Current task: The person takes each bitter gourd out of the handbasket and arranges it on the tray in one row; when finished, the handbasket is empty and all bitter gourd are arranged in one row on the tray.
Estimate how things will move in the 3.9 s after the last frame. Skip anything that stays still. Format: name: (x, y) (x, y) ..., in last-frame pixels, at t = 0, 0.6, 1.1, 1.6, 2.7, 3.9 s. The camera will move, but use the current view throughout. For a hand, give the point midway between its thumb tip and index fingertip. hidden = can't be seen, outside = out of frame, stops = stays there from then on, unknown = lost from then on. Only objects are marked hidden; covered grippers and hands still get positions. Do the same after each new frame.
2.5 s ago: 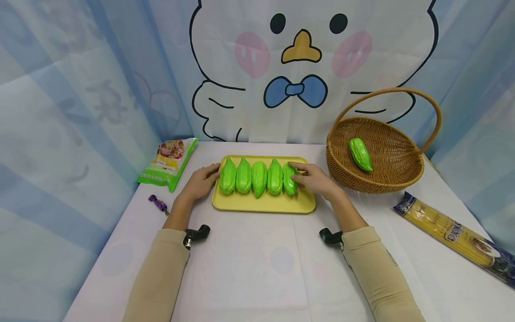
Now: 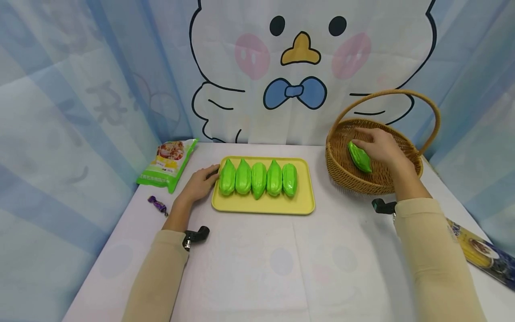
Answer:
green bitter gourd: (360, 157) (360, 157) (359, 156) (358, 161) (357, 161) (353, 145)
right hand: (353, 134) (356, 141) (356, 146) (356, 152) (351, 154) (353, 134)

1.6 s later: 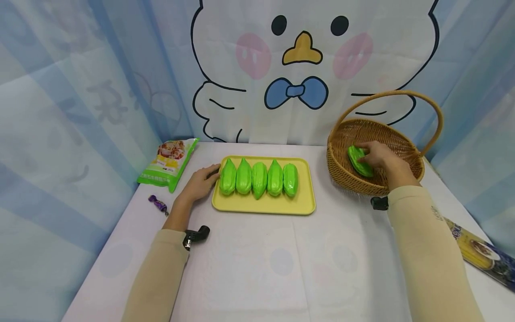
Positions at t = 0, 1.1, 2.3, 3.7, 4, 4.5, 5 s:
green bitter gourd: (360, 161) (358, 161) (355, 145) (312, 167) (308, 173) (307, 179) (306, 180)
right hand: (357, 153) (352, 154) (355, 134) (309, 158) (305, 164) (304, 169) (303, 170)

